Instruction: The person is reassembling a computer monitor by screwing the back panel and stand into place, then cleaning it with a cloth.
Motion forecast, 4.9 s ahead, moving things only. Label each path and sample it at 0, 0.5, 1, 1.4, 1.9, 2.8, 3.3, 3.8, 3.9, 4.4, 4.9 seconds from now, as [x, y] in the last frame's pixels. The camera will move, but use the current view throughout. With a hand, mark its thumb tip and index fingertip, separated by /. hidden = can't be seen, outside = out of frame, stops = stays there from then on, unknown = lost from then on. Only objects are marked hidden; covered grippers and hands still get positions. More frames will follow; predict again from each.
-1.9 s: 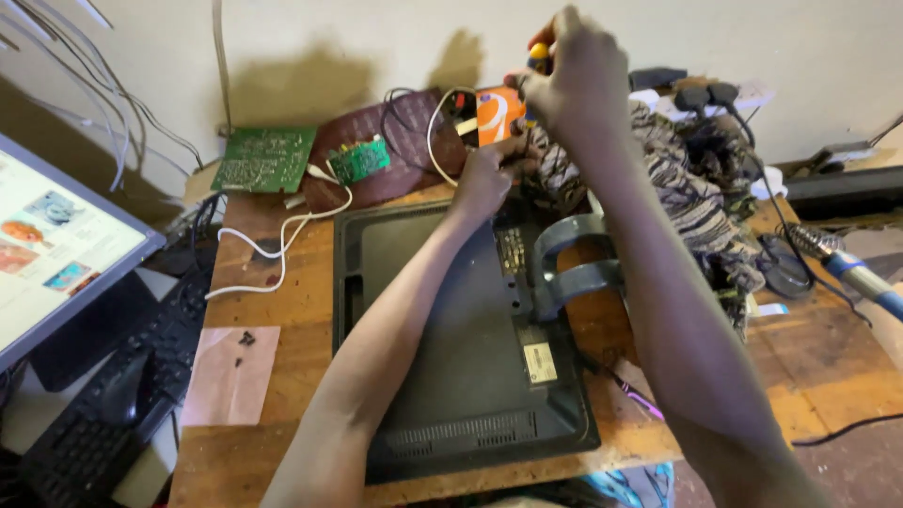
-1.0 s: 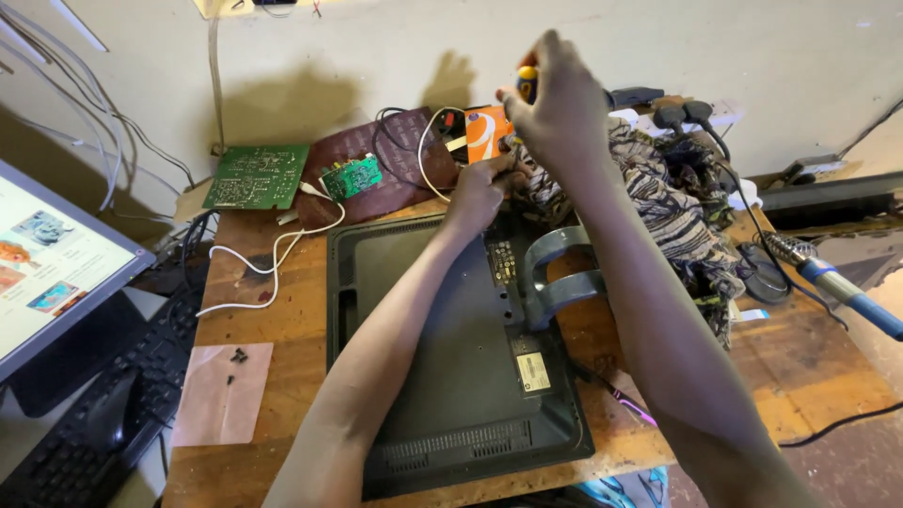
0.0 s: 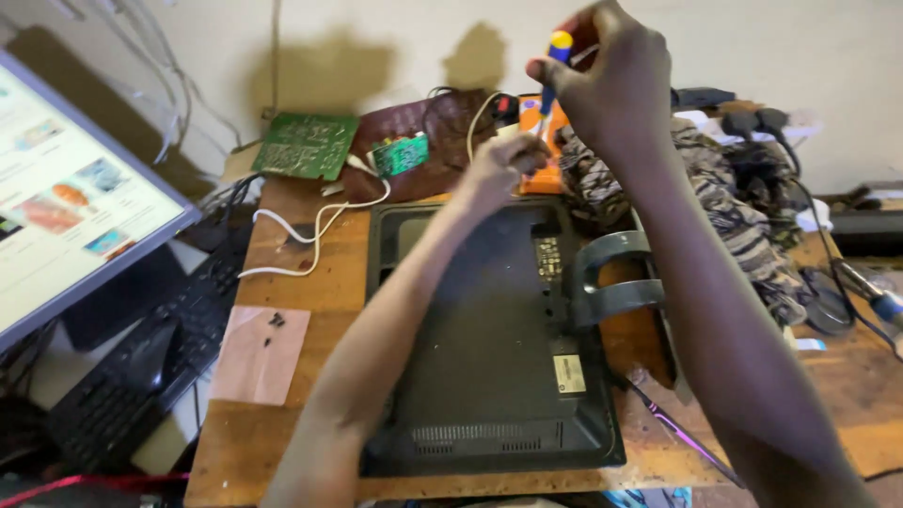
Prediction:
blue and yellow screwdriver: [549, 93] [356, 140] [352, 140] [327, 151] [317, 133] [337, 142] [341, 146] [324, 122] [322, 143] [329, 128] [322, 134]
left hand: [540, 162]/[547, 159] [376, 183]/[384, 177] [368, 189]/[381, 192] [366, 191]/[368, 185] [366, 192]/[371, 189] [369, 194]/[373, 189] [374, 195]/[368, 194] [371, 192]/[370, 192] stops
right hand: [525, 70]/[559, 48] [338, 115]/[345, 86] [311, 114]/[335, 86] [311, 133]/[306, 100] [328, 115]/[292, 83] [331, 121]/[297, 105] [333, 126]/[299, 111] [287, 124]/[296, 100] [307, 127]/[285, 103] [316, 124]/[308, 95] [319, 117]/[307, 84]

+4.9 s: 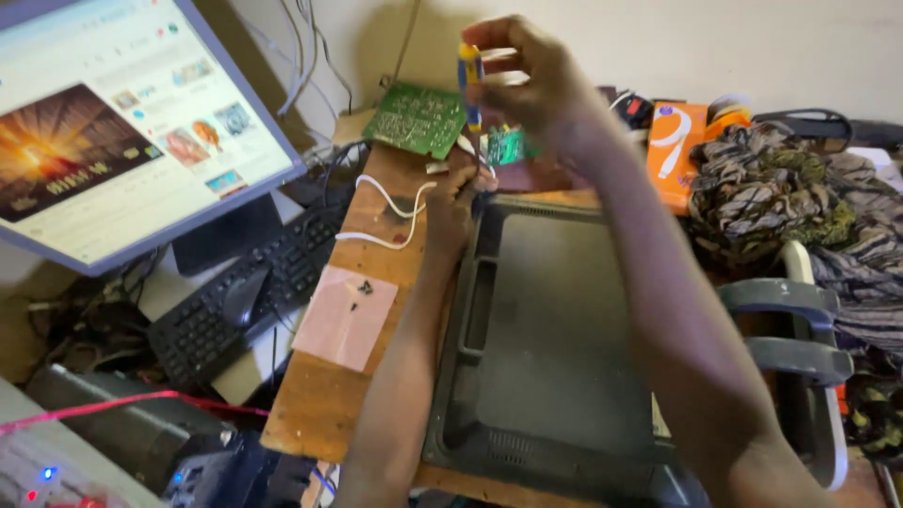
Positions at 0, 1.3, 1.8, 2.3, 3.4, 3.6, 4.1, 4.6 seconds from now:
blue and yellow screwdriver: [473, 110] [499, 121] [517, 139] [565, 240] [607, 288] [607, 285] [617, 216] [602, 224]
small black screw: hidden hidden hidden hidden [484, 328] [488, 326] [551, 277] [539, 282]
left hand: [486, 177]/[493, 178] [490, 172]/[498, 176] [385, 278]/[383, 255] [361, 321]/[365, 311] [470, 336]/[465, 313] [479, 339]/[473, 313] [540, 280]/[557, 249] [526, 272]/[546, 253]
right hand: [475, 91]/[472, 53] [481, 76]/[510, 47] [508, 108]/[525, 100] [582, 198]/[588, 167] [658, 257]/[641, 205] [646, 249]/[638, 209] [614, 173]/[628, 147] [595, 190]/[602, 169]

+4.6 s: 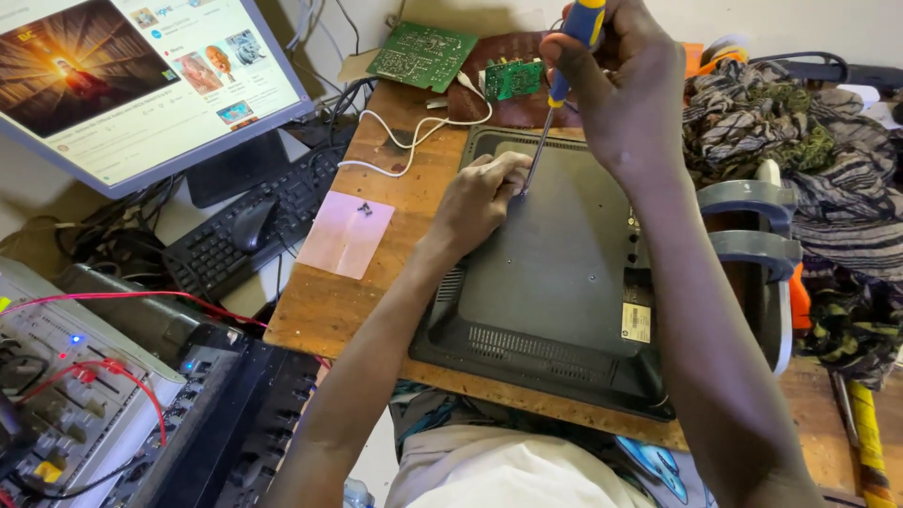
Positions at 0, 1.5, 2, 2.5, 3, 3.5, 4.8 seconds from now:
blue and yellow screwdriver: [560, 85] [534, 95] [549, 100] [551, 93] [553, 100] [559, 105] [544, 98]
left hand: [510, 186]/[529, 165] [544, 169]/[520, 169] [532, 161]/[540, 150] [532, 166]/[524, 165] [540, 167]/[540, 168] [548, 171]/[528, 171] [545, 176]/[529, 175]
right hand: [548, 38]/[563, 38] [521, 44]/[503, 9] [539, 50]/[567, 19] [573, 40]/outside [530, 49]/[530, 45] [529, 43]/[604, 40] [549, 78]/[538, 4]

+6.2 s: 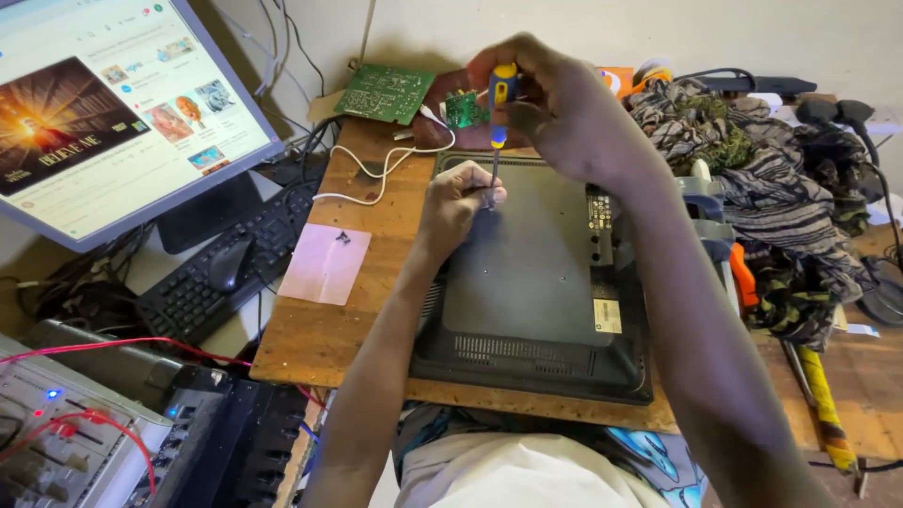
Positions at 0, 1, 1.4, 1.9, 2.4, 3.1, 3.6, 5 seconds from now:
blue and yellow screwdriver: [499, 130] [507, 112] [499, 122] [485, 123] [501, 123] [506, 127] [500, 122] [531, 150]
left hand: [503, 194]/[494, 194] [503, 195]/[509, 192] [493, 197]/[507, 196] [499, 199]/[486, 199] [498, 198]/[506, 193] [501, 197]/[500, 191] [501, 199]/[505, 192] [335, 255]/[341, 241]
right hand: [499, 117]/[477, 84] [487, 96]/[530, 66] [500, 102]/[489, 57] [488, 116]/[467, 60] [467, 103]/[520, 65] [486, 100]/[479, 67] [476, 103]/[491, 72] [550, 49]/[544, 80]

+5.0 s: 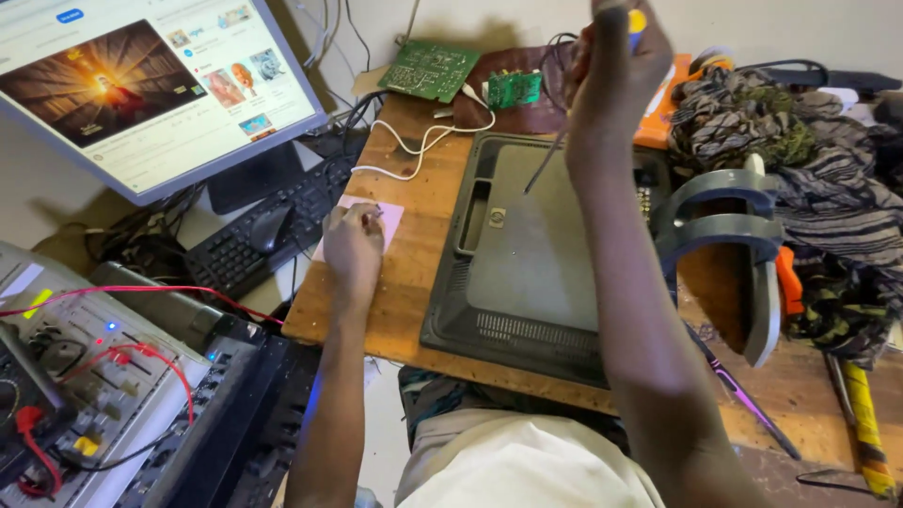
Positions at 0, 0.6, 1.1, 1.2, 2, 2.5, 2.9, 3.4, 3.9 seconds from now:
blue and yellow screwdriver: [571, 124] [628, 133] [685, 131] [689, 131] [683, 130] [670, 125] [671, 121] [640, 102] [635, 102]
left hand: [369, 224]/[376, 211] [448, 229]/[454, 226] [593, 201]/[595, 192] [591, 199]/[597, 191] [580, 194]/[612, 170] [587, 194]/[604, 162] [590, 193]/[605, 163] [612, 196]/[600, 188] [596, 190]/[613, 191]
right hand: [601, 18]/[592, 52] [684, 6]/[657, 65] [751, 0]/[728, 61] [752, 2]/[722, 61] [740, 2]/[710, 62] [726, 9]/[693, 63] [729, 6]/[693, 56] [672, 25]/[628, 41] [654, 49]/[654, 20]

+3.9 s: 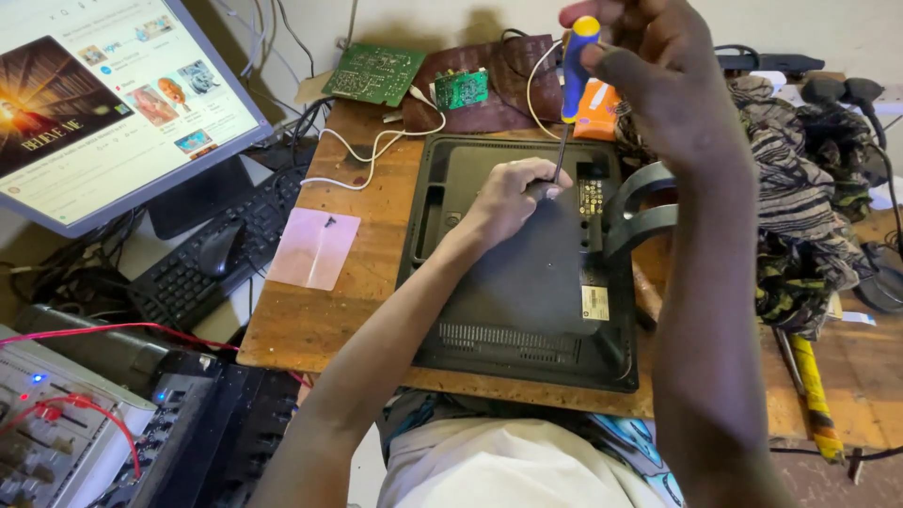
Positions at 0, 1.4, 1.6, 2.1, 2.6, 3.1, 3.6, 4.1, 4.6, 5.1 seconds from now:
blue and yellow screwdriver: [571, 102] [591, 113] [595, 102] [595, 99] [591, 111] [590, 114] [591, 121] [586, 119] [582, 117] [600, 124]
small black screw: [552, 193] [557, 199] [557, 197] [558, 197] [558, 204] [559, 203] [562, 213] stops
left hand: [550, 187]/[566, 188] [589, 123]/[586, 97] [590, 111]/[601, 89] [597, 121]/[596, 111] [603, 125]/[588, 109] [573, 113]/[598, 88] [579, 113]/[591, 110] [605, 117]/[611, 118] [566, 104]/[597, 109] [597, 131]/[604, 126]
right hand: [584, 47]/[581, 17] [558, 79]/[606, 61] [588, 61]/[587, 19] [561, 45]/[584, 33] [563, 52]/[573, 55] [564, 74]/[610, 49] [582, 86]/[567, 50] unknown

